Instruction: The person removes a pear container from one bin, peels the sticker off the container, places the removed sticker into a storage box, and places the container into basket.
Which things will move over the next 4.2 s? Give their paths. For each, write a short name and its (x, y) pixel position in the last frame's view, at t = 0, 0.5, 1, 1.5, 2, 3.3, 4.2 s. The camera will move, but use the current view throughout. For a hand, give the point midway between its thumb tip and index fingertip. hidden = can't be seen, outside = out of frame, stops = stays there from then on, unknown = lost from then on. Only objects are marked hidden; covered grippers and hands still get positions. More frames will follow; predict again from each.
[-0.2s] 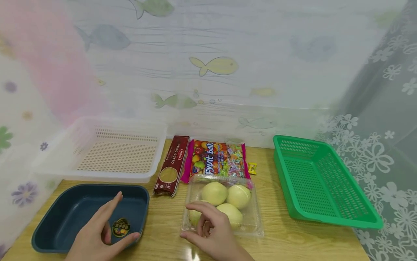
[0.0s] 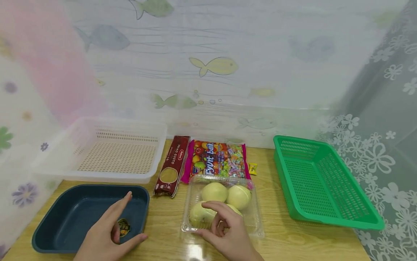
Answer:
left hand: (140, 212) (174, 215) (190, 210) (193, 214) (193, 212) stops
right hand: (197, 217) (231, 208) (252, 206) (246, 209) stops

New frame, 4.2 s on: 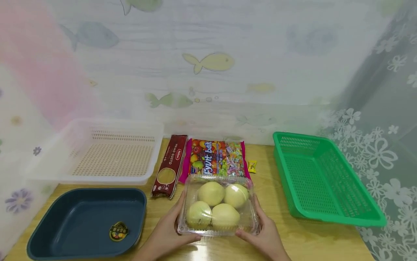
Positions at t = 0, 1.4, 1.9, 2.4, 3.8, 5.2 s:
clear plastic container of pears: (218, 205) (218, 204) (218, 199) (219, 191) (194, 176) (140, 163)
left hand: (192, 210) (189, 210) (187, 204) (187, 196) (156, 181) (102, 168)
right hand: (243, 210) (243, 208) (243, 204) (245, 197) (225, 181) (173, 164)

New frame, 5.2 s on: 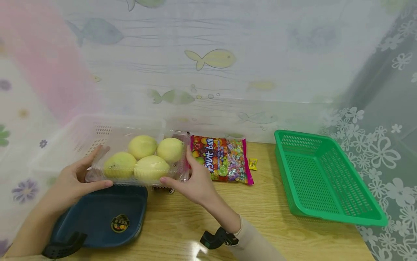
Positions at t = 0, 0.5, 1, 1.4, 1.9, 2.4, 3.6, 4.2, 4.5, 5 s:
clear plastic container of pears: (142, 157) (130, 152) (120, 145) (115, 142) (112, 139) (113, 141) (115, 141) (117, 142) stops
left hand: (105, 162) (96, 156) (85, 148) (82, 146) (80, 140) (81, 140) (86, 143) (89, 145) (90, 145) (86, 142)
right hand: (174, 159) (162, 152) (152, 145) (143, 141) (138, 137) (132, 138) (134, 143) (135, 144) (134, 137) (131, 133)

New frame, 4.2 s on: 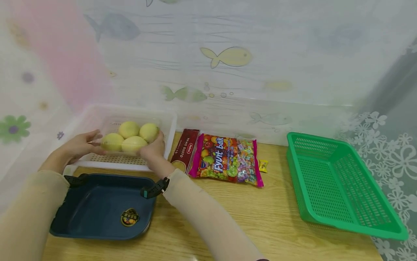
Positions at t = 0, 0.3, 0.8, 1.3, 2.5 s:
right hand: (146, 140) (145, 134) (143, 130) (143, 129) unknown

